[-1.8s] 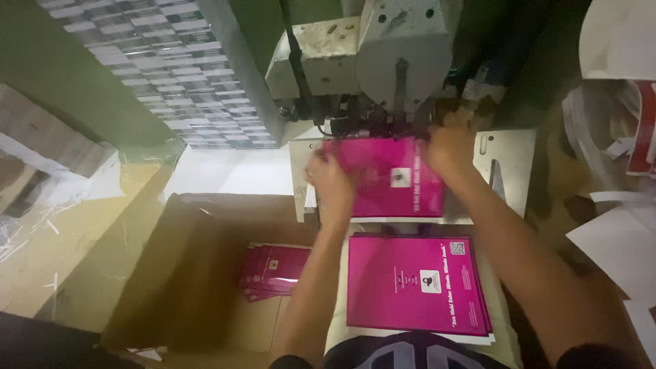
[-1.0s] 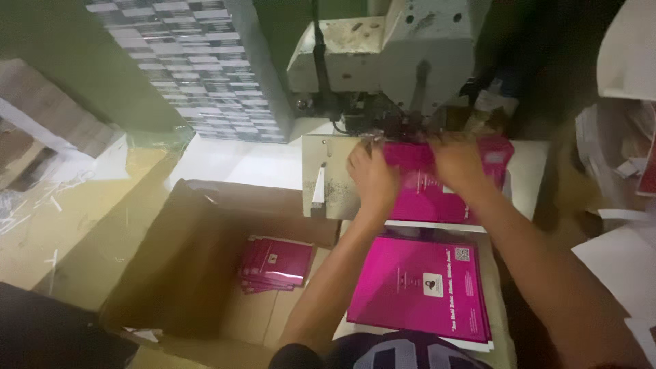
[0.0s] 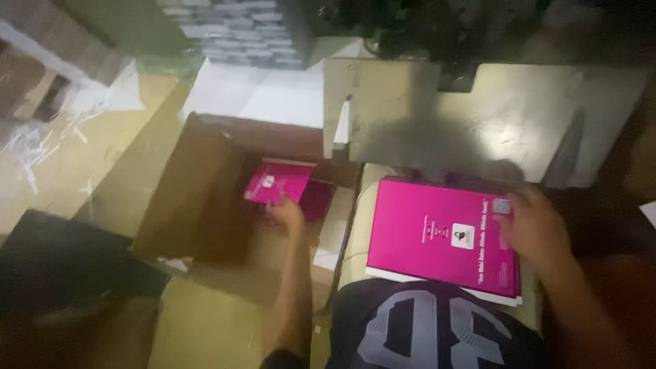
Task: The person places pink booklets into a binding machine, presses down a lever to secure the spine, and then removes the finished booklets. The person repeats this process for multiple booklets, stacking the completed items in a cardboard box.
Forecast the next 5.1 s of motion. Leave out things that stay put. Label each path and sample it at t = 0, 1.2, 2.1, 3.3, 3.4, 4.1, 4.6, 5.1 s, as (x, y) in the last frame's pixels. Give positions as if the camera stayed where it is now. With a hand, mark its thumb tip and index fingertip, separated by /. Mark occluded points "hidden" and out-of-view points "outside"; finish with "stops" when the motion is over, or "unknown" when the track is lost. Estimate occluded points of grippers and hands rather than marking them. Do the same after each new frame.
pink booklet: (279, 182) (295, 203) stops
pink booklet: (444, 236) (449, 237) (521, 191) (560, 138) (547, 129) (421, 118) (425, 119) (504, 123)
left hand: (284, 195)/(283, 196) (392, 200)/(385, 184) (502, 231)/(514, 199) (500, 110)/(484, 83) (493, 115)/(477, 94) (397, 106)/(361, 69) (400, 105)/(365, 70) (440, 108)/(433, 76)
right hand: (498, 222)/(508, 205) (508, 225)/(520, 202) (519, 295)/(477, 271) outside (652, 94)/outside (485, 83)/(493, 82) (487, 76)/(501, 72) (476, 85)/(483, 87)

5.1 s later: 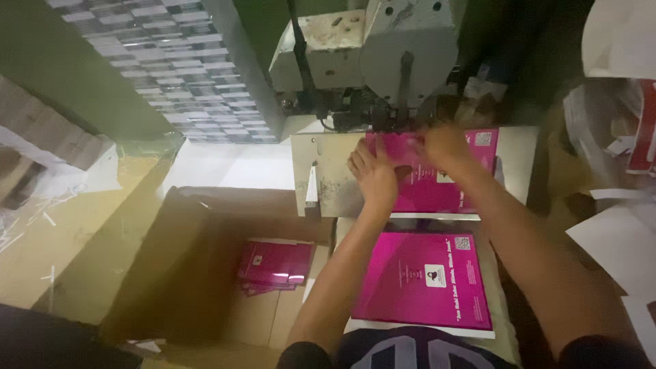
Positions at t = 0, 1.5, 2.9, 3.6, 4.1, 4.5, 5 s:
pink booklet: (433, 172) (263, 262) (271, 270) stops
pink booklet: (420, 278) (420, 278) (453, 223) (476, 212) (510, 193) (436, 175) (374, 176)
left hand: (390, 165)/(378, 142) (282, 261)/(278, 254) (461, 272)/(473, 243) (457, 238)/(441, 221) (444, 158)/(442, 147) (408, 161)/(375, 146) (362, 171)/(326, 140)
right hand: (414, 146)/(421, 147) (468, 269)/(473, 242) (458, 299)/(434, 283) (478, 291)/(500, 294) (605, 147)/(627, 153) (518, 117)/(513, 115) (426, 133)/(430, 129)

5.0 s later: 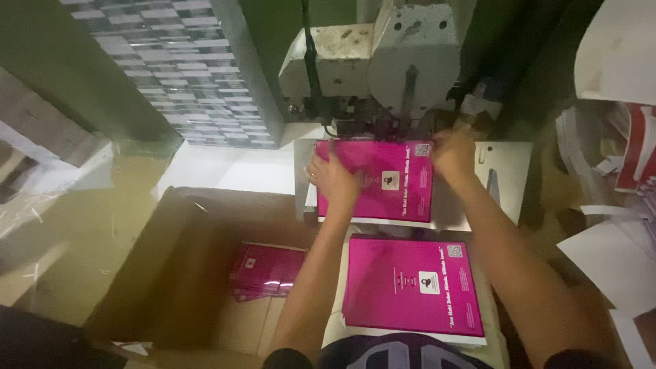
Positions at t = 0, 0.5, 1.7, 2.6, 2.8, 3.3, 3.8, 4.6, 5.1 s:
pink booklet: (375, 181) (378, 182) (433, 182) (214, 230) (247, 255) (280, 266) stops
pink booklet: (413, 285) (413, 285) (413, 285) (413, 285) (413, 285) (414, 289) (428, 265) (455, 226) (551, 168)
left hand: (363, 176)/(330, 145) (362, 180)/(335, 148) (417, 187)/(385, 153) (231, 263)/(221, 268) (257, 280)/(256, 284) (376, 263)/(370, 244) (374, 267)/(374, 267) (440, 254)/(454, 247) (436, 197)/(426, 184)
right hand: (426, 143)/(431, 140) (433, 145)/(437, 148) (419, 154)/(432, 161) (453, 274)/(455, 248) (456, 275)/(460, 249) (462, 262)/(465, 249) (477, 243)/(465, 239) (457, 315)/(432, 296) (642, 213)/(649, 215)

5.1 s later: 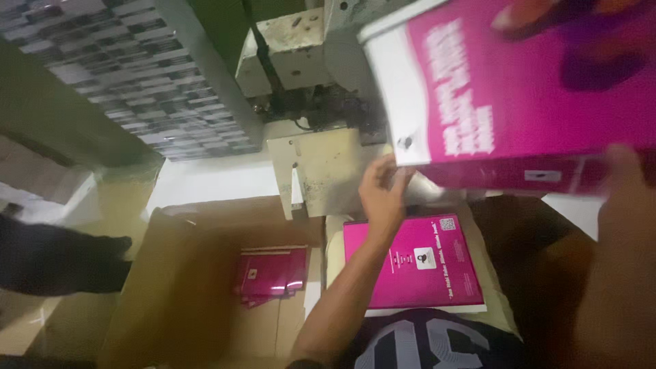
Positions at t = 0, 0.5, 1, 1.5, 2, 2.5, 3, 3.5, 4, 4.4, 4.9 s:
pink booklet: (512, 128) (448, 158) (354, 171) (353, 169) (410, 160) (406, 162) (240, 175) (259, 265) (269, 270) stops
pink booklet: (412, 261) (412, 261) (412, 261) (412, 261) (412, 261) (412, 261) (412, 261) (412, 261) (400, 245) (403, 211) (382, 219)
left hand: (410, 175)/(398, 164) (406, 150)/(389, 139) (333, 157)/(293, 146) (328, 158)/(292, 143) (376, 154)/(347, 137) (363, 160)/(343, 140) (254, 237)/(241, 233) (270, 268)/(248, 278) (363, 248)/(357, 232) (433, 255)/(428, 213) (424, 235)/(432, 223)
right hand: (607, 157)/(614, 158) (512, 115)/(547, 124) (398, 120)/(400, 132) (391, 129)/(400, 128) (385, 133)/(393, 135) (396, 146)/(398, 139) (417, 235)/(410, 223) (452, 247)/(449, 225) (451, 225)/(452, 219) (426, 286)/(401, 281) (433, 297)/(404, 282)

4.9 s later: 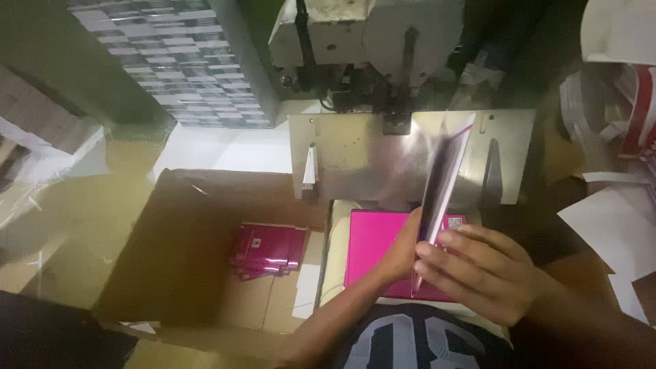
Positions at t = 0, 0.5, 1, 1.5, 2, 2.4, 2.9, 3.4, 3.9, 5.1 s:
pink booklet: (441, 195) (441, 200) (455, 200) (558, 110) (451, 155) (372, 156) (373, 154) (429, 154) (433, 159) (276, 237)
left hand: (437, 230)/(447, 219) (428, 229)/(440, 223) (431, 232)/(436, 217) (445, 153)/(438, 151) (421, 152)/(390, 128) (359, 145)/(321, 126) (360, 145)/(324, 121) (385, 140)/(379, 122) (396, 147)/(371, 122) (273, 235)/(265, 233)
right hand: (449, 288)/(421, 270) (457, 294)/(427, 272) (452, 299)/(438, 273) (646, 155)/outside (524, 114)/(531, 119) (421, 121)/(425, 124) (421, 118)/(430, 117) (417, 127)/(421, 129) (424, 140)/(427, 139) (405, 246)/(413, 214)

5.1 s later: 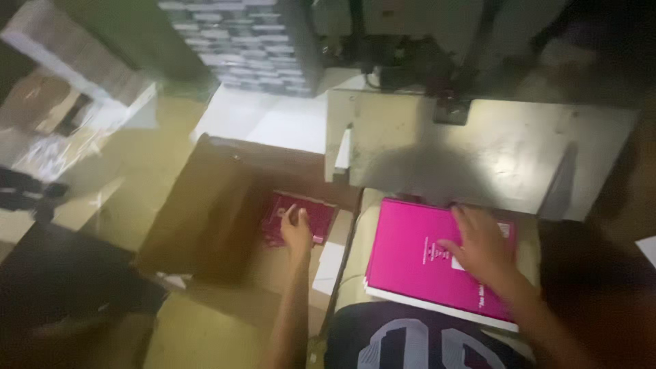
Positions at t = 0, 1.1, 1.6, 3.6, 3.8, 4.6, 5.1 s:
pink booklet: (442, 257) (442, 257) (442, 257) (442, 257) (442, 257) (498, 246) (486, 233)
left hand: (302, 215)/(295, 211) (325, 47)/(326, 48) (324, 48)/(330, 45) (460, 234)/(447, 229) (444, 232)/(444, 229) (441, 266)/(461, 250) (485, 281)/(488, 224)
right hand: (440, 248)/(455, 215) (419, 222)/(440, 234) (419, 221)/(439, 228) outside (513, 119)/(536, 88) (545, 254)/(521, 246) (480, 327)/(445, 302)

